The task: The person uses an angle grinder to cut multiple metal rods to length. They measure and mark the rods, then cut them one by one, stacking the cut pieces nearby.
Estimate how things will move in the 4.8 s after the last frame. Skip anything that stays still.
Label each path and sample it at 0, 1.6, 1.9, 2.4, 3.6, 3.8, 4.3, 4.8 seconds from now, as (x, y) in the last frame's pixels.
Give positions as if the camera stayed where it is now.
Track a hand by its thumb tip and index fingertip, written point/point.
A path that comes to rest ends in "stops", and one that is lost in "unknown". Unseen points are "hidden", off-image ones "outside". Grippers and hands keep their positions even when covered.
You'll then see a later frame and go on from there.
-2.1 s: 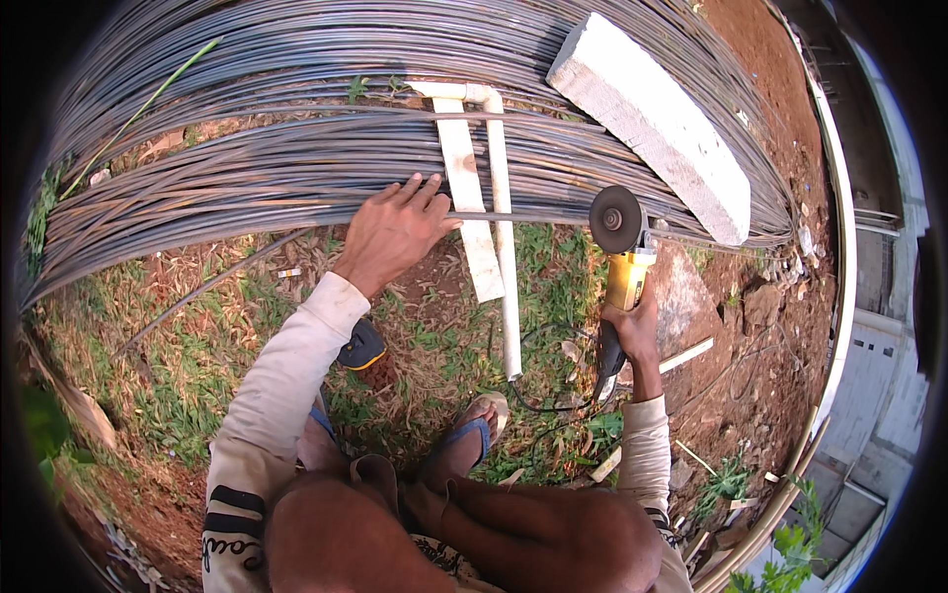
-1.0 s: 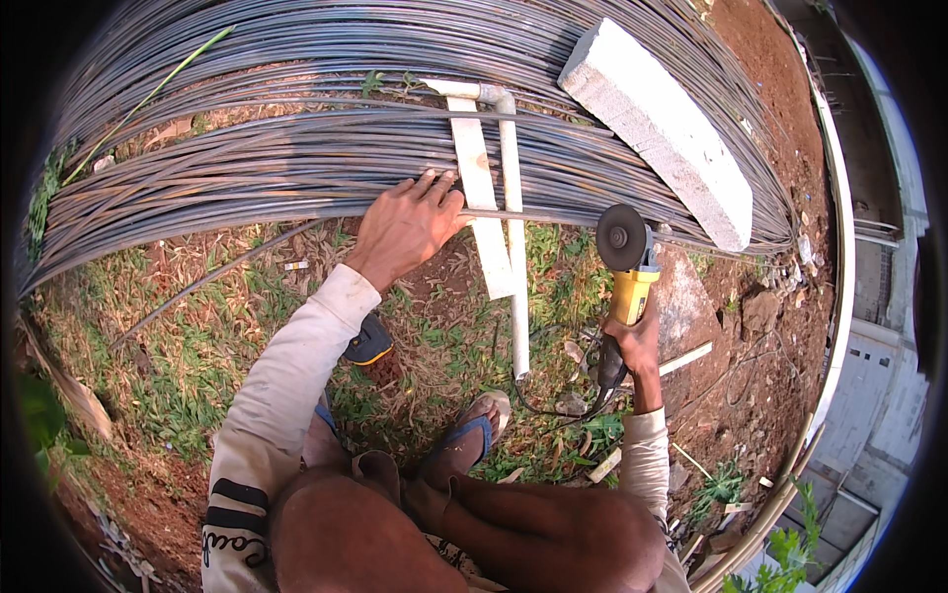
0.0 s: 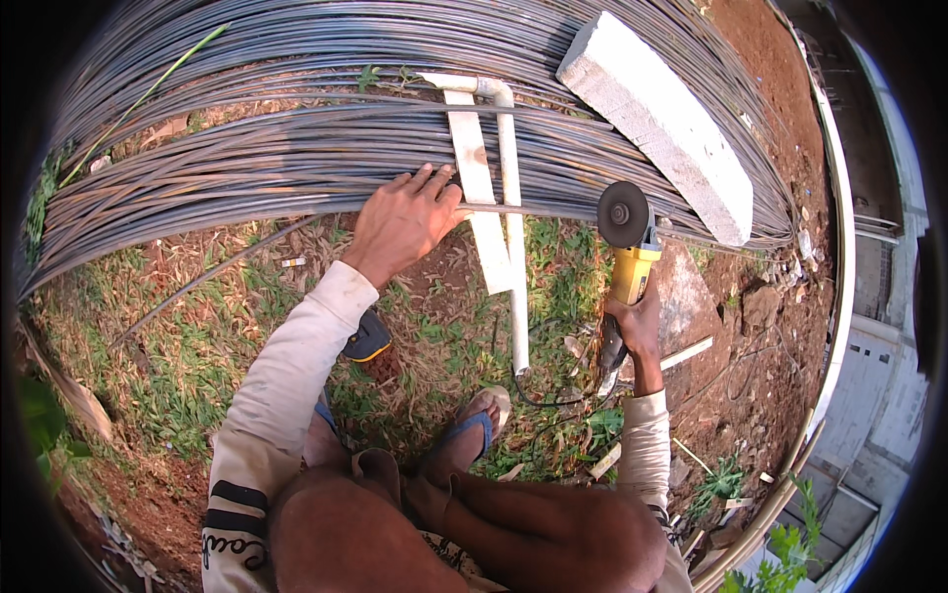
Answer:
yellow angle grinder: (631, 273) (630, 292) (630, 292) (629, 288) (630, 274) (628, 290) (629, 268) (628, 285)

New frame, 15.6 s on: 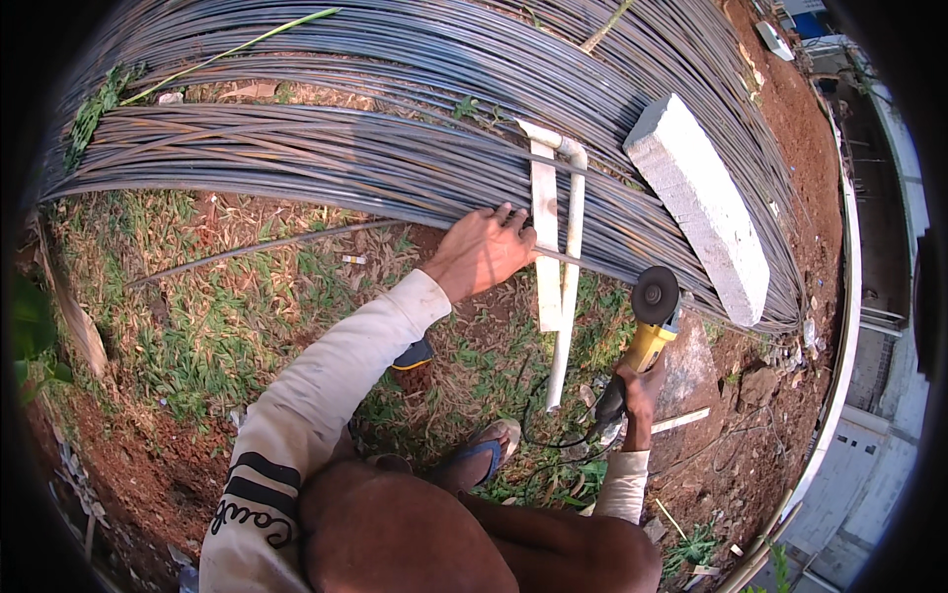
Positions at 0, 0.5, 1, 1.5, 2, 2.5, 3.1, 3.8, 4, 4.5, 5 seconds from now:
yellow angle grinder: (644, 345) (643, 348) (644, 344) (643, 346) (643, 348) (657, 353) (654, 461) (642, 486) (648, 506) (661, 523) (672, 521)
short steel rod: hidden hidden hidden hidden hidden hidden (718, 310) (719, 322) (701, 338) (630, 374) (665, 383)
left hand: (531, 254)/(515, 233) (530, 255)/(514, 233) (531, 254)/(514, 235) (533, 255)/(515, 234) (534, 255)/(514, 236) (530, 256)/(514, 233) (693, 310)/(693, 285) (707, 318)/(696, 304) (704, 347)/(694, 334) (640, 403)/(632, 385) (687, 390)/(686, 378)
right hand: (621, 363)/(640, 341) (619, 364)/(639, 344) (619, 362)/(640, 340) (620, 362)/(640, 341) (619, 362)/(638, 341) (628, 367)/(650, 349) (633, 459)/(649, 453) (626, 483)/(634, 478) (634, 501)/(638, 495) (643, 519)/(653, 512) (657, 506)/(668, 493)

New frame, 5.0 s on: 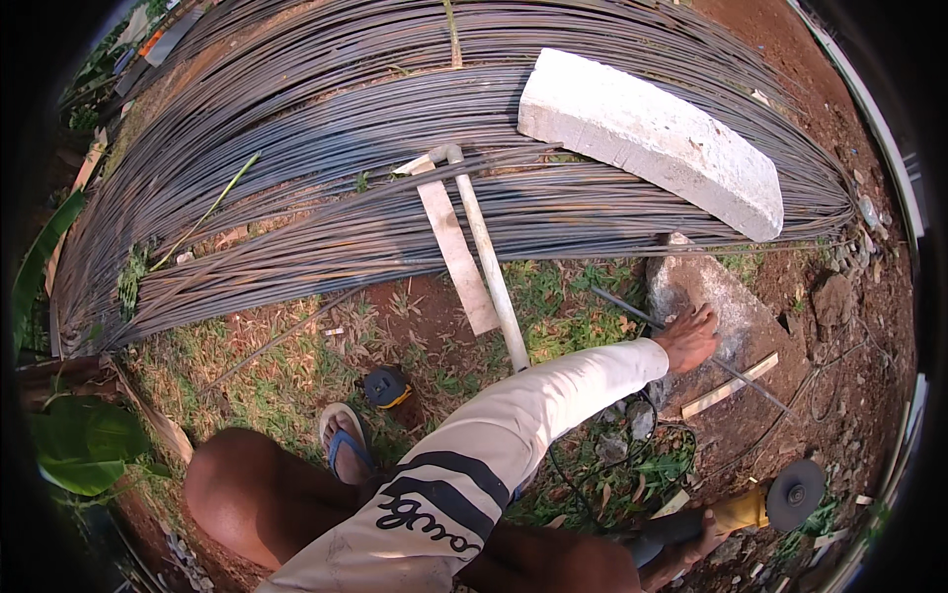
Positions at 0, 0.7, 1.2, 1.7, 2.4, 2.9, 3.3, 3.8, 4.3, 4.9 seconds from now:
yellow angle grinder: (739, 511) (738, 478) (744, 464) (769, 467) (801, 468) (774, 440) (770, 436) (771, 462) (780, 450) (766, 398)
white concrete block: (656, 136) (656, 136) (656, 136) (656, 136) (656, 136) (656, 136) (656, 136) (652, 134) (661, 121) (648, 110)
short steel rod: (696, 347) (679, 398) stops
long steel rods: (441, 173) (442, 180) (465, 243) (455, 228) (487, 259) (470, 246) (490, 244) stops
left hand: (718, 346)/(713, 332) (339, 226)/(331, 209) (319, 277)/(309, 259) (519, 235)/(512, 227) (549, 276)/(544, 238) (387, 252)/(372, 254) (437, 203)/(426, 194) (619, 180)/(653, 154) (615, 113)/(651, 125) (306, 200)/(312, 191)
right hand: (713, 498)/(733, 477) (705, 467)/(727, 440) (708, 474)/(732, 446) (713, 384)/(733, 353) (771, 471)/(783, 444) (745, 452)/(757, 419) (736, 451)/(760, 410) (740, 475)/(758, 444) (752, 460)/(766, 436) (733, 421)/(746, 378)

